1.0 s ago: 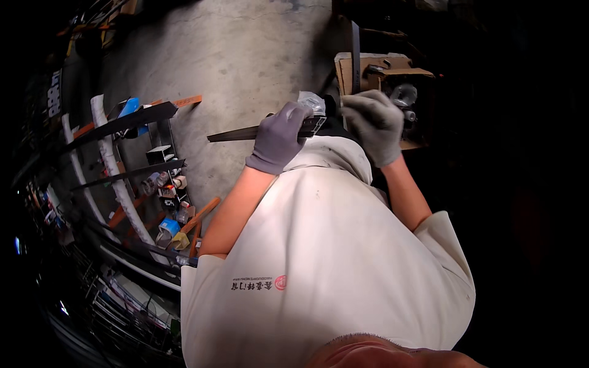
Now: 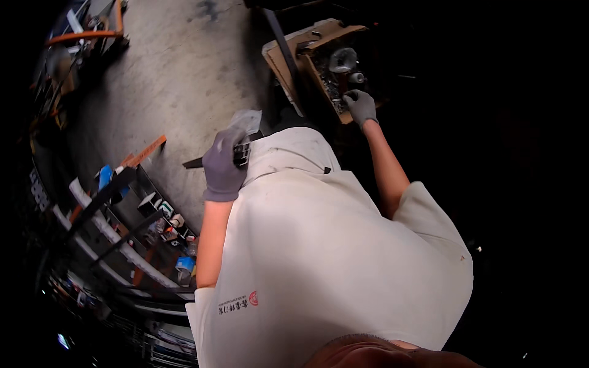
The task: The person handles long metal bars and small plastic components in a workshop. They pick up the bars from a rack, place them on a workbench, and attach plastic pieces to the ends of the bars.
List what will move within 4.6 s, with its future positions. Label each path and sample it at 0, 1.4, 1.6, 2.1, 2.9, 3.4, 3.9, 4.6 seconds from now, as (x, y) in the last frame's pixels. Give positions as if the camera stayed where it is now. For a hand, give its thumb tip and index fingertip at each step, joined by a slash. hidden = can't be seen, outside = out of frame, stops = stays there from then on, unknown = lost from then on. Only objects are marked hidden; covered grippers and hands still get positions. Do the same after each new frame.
long dark metal bar: (221, 158) (227, 168) (230, 169) (242, 162) (235, 153) (230, 156) (237, 151) (248, 157)
small clear plastic bag: (246, 122) (253, 134) (253, 135) (269, 127) (269, 118) (262, 116) (271, 118) (275, 124)
small white roll: (357, 78) (356, 81) (356, 79) (364, 62) stops
left hand: (244, 144)/(242, 131) (250, 157)/(249, 146) (250, 157)/(247, 146) (264, 151)/(262, 140) (268, 142)/(267, 127) (261, 144)/(261, 129) (269, 137)/(270, 124) (269, 151)/(273, 134)
right hand: (345, 97)/(347, 95) (355, 85)/(359, 82) (358, 81)/(362, 78) (352, 89)/(356, 84) (321, 91)/(318, 83) (274, 131)/(269, 124) (339, 85)/(339, 77) (346, 92)/(349, 88)

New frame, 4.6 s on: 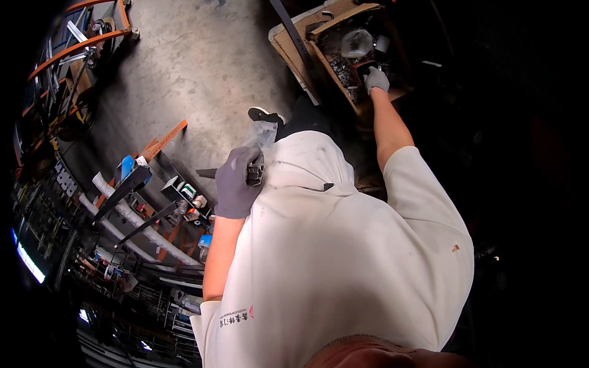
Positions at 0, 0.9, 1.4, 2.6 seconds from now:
long dark metal bar: (234, 174) (219, 176) (217, 179) (233, 176)
small clear plastic bag: (262, 135) (254, 142) (251, 145) (263, 138)
right hand: (365, 76)/(369, 72) (279, 143)/(270, 133) (295, 131)/(284, 120) (370, 74)/(371, 69)

